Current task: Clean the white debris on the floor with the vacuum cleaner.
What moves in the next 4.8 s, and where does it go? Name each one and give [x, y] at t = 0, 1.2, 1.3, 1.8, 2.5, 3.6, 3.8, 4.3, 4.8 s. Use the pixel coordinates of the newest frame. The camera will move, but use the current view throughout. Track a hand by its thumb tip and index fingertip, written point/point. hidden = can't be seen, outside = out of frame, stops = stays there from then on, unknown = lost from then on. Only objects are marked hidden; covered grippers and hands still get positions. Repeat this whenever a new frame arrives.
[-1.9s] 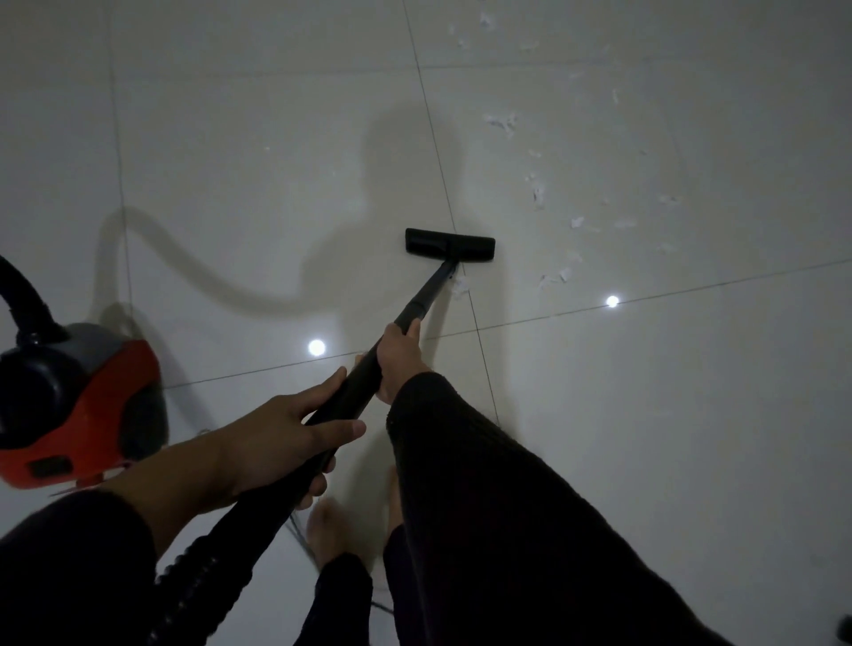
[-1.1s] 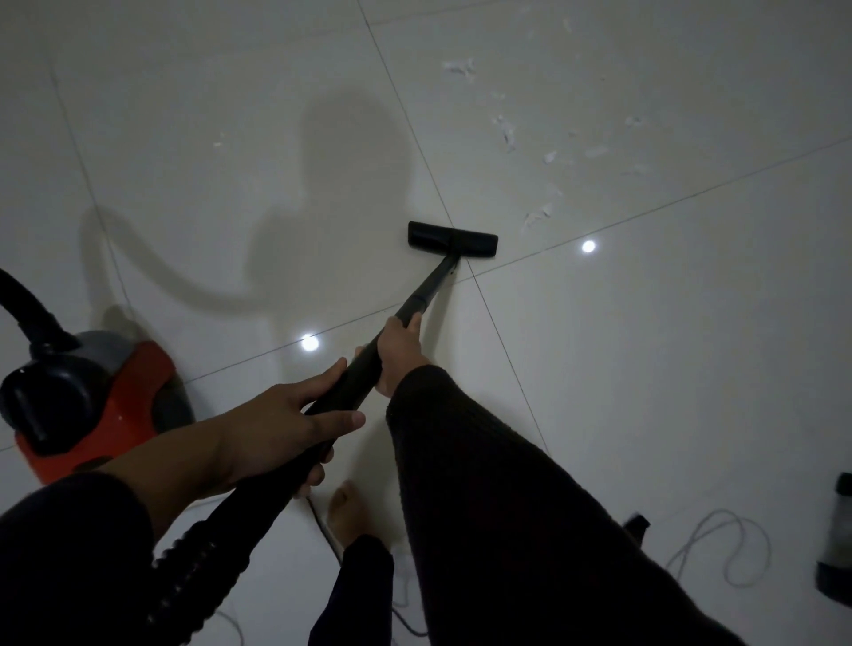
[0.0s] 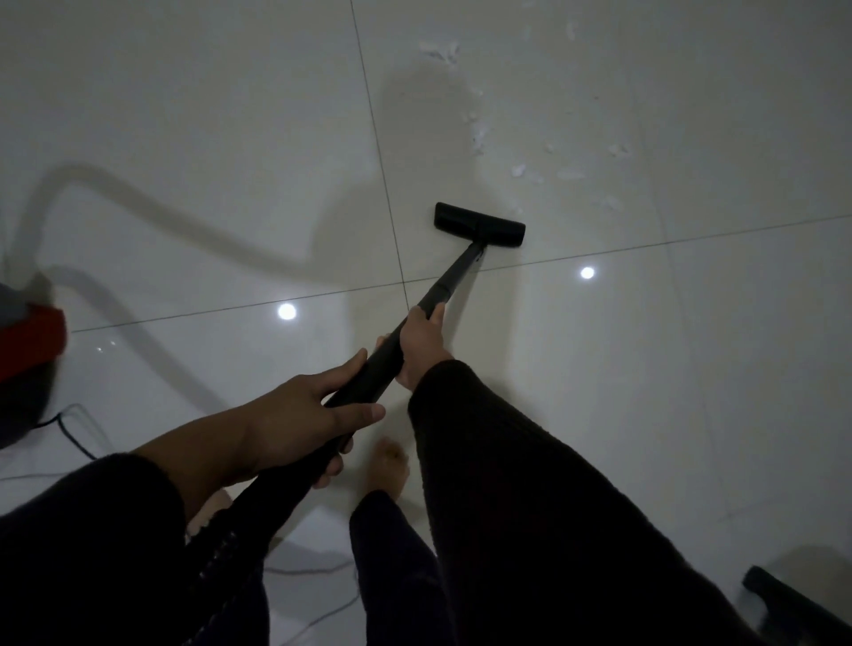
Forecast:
black vacuum wand with hose and floor nozzle: [410, 322] [389, 183] [393, 171] [410, 94] outside outside outside outside outside
left hand: [384, 410]/[374, 339] [376, 240]/[358, 192] [382, 225]/[362, 181] [416, 127]/[389, 93] [391, 6]/outside outside outside outside outside
right hand: [409, 313]/[438, 303] [388, 184]/[417, 178] [391, 175]/[418, 169] [406, 106]/[427, 103] [383, 7]/[403, 10] outside outside outside outside

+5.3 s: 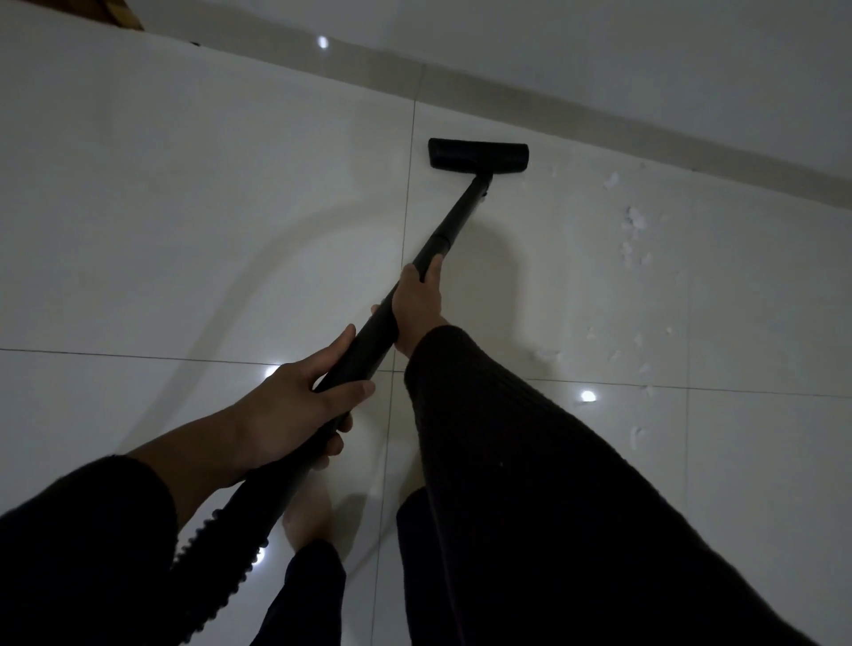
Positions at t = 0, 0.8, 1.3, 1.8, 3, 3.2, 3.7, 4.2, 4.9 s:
black vacuum wand with hose and floor nozzle: [405, 281] [513, 233] [546, 261] [577, 341] [614, 592] [612, 629] outside outside outside
left hand: [372, 384]/[359, 316] [501, 313]/[481, 255] [548, 343]/[523, 283] [583, 439]/[553, 367] outside outside outside outside outside
right hand: [404, 272]/[436, 257] [505, 226]/[527, 218] [528, 256]/[545, 245] [559, 330]/[578, 313] [593, 548]/[607, 511] [592, 580]/[606, 540] outside/[602, 637] outside outside

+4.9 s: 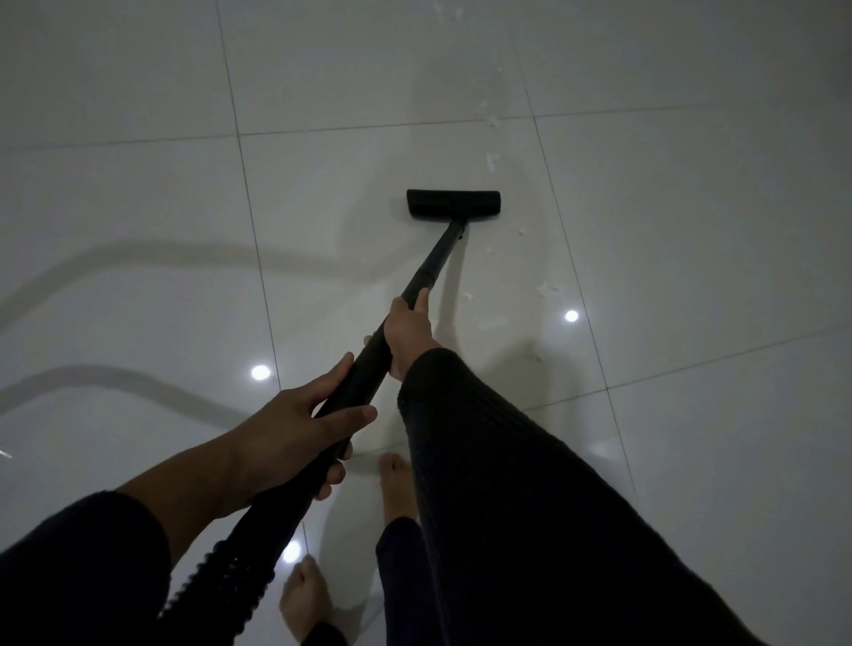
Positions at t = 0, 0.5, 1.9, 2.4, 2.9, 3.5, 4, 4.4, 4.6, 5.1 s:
black vacuum wand with hose and floor nozzle: [393, 317] [357, 413] [392, 586] [474, 624] [514, 576] [515, 454] [481, 340] [498, 241] [499, 206] [491, 146]
left hand: [373, 411]/[360, 342] [323, 540]/[316, 450] outside outside outside/[494, 637] [518, 576]/[491, 491] [486, 432]/[463, 368] [508, 301]/[485, 255] [512, 260]/[486, 218] [501, 189]/[475, 153]
right hand: [392, 310]/[420, 292] [369, 385]/[383, 367] [391, 520]/[420, 487] [465, 554]/[488, 523] [510, 530]/[511, 506] [506, 431]/[527, 411] [474, 326]/[495, 313] [489, 236]/[507, 230] [488, 205]/[505, 201] [480, 149]/[497, 148]

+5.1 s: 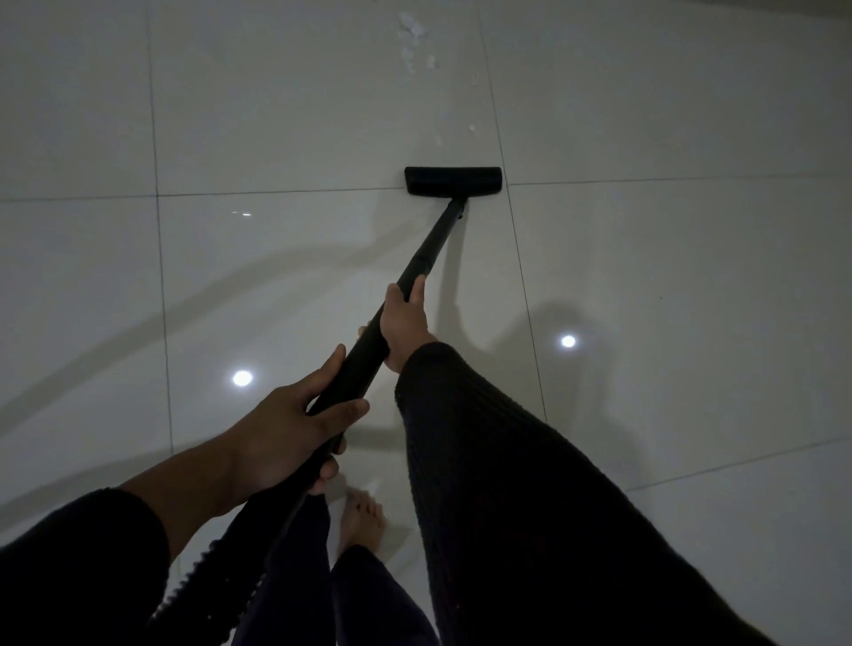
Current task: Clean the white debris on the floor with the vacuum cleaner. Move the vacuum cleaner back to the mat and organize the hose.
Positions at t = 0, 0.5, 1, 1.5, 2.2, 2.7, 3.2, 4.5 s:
black vacuum wand with hose and floor nozzle: [389, 304] [370, 199] [357, 131] [354, 57] outside outside outside outside
left hand: [366, 406]/[350, 334] [337, 270]/[328, 215] [326, 181]/[317, 137] [329, 87]/[317, 56] outside outside outside unknown
right hand: [387, 290]/[418, 278] [374, 196]/[405, 193] [362, 135]/[393, 134] [354, 70]/[384, 71] outside outside outside outside

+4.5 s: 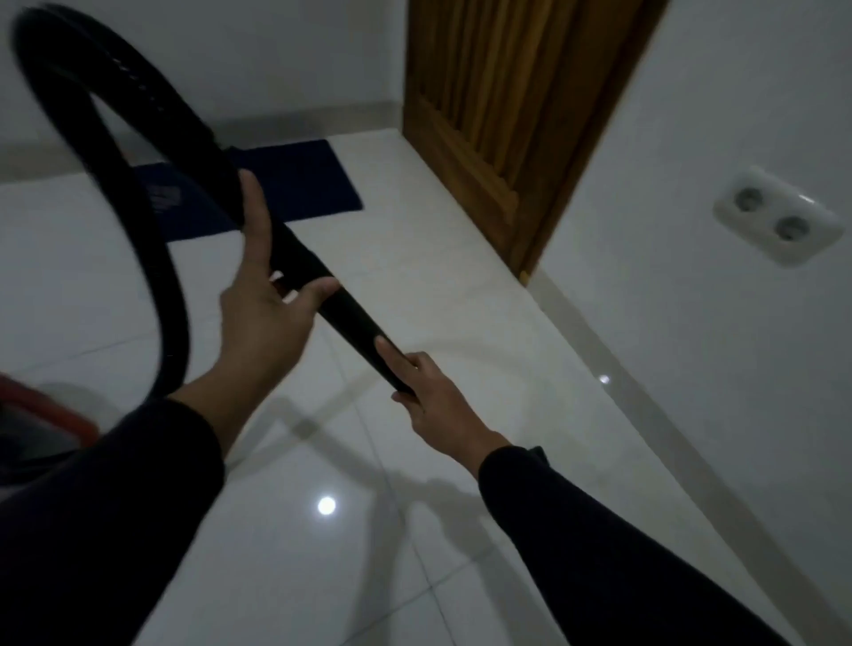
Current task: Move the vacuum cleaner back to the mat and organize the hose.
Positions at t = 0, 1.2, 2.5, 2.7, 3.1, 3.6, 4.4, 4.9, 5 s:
black vacuum wand with hose and floor nozzle: [366, 338] outside outside outside outside outside outside outside outside
left hand: [333, 275]/[247, 163] outside outside outside outside outside outside outside outside
right hand: [401, 389]/[382, 329] outside outside outside outside outside outside outside outside

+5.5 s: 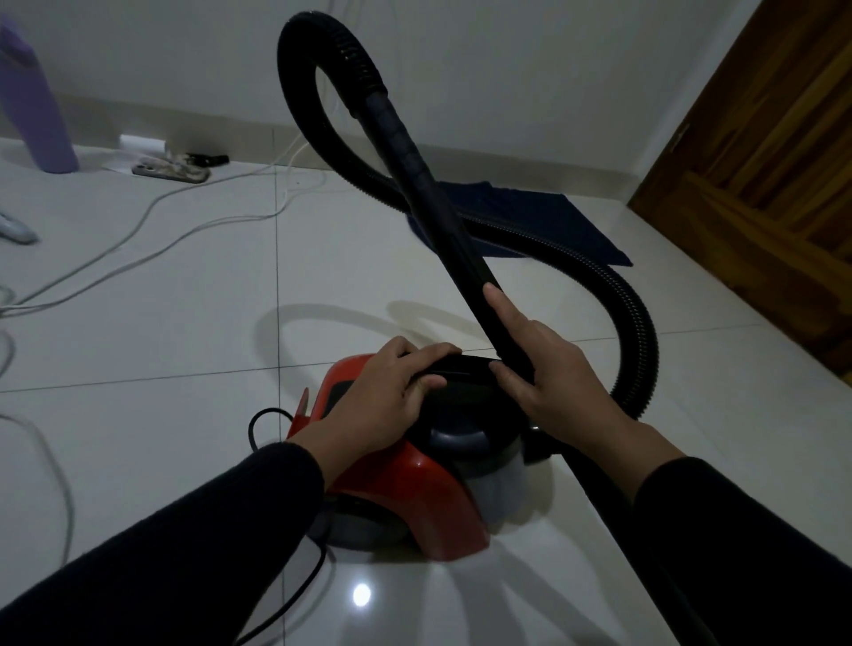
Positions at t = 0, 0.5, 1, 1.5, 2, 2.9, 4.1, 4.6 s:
black vacuum wand with hose and floor nozzle: [502, 328] [674, 232] hidden outside outside [532, 60] [512, 114] [510, 127]
red and black vacuum cleaner canister: [410, 450] [471, 420] outside outside outside [517, 127] [507, 163] [506, 162]
left hand: [437, 370]/[457, 336] [492, 316]/[503, 280] outside outside outside [519, 113]/[515, 104] [493, 146]/[480, 139] [497, 150]/[486, 147]
right hand: [490, 363]/[493, 281] [627, 251]/[668, 145] unknown

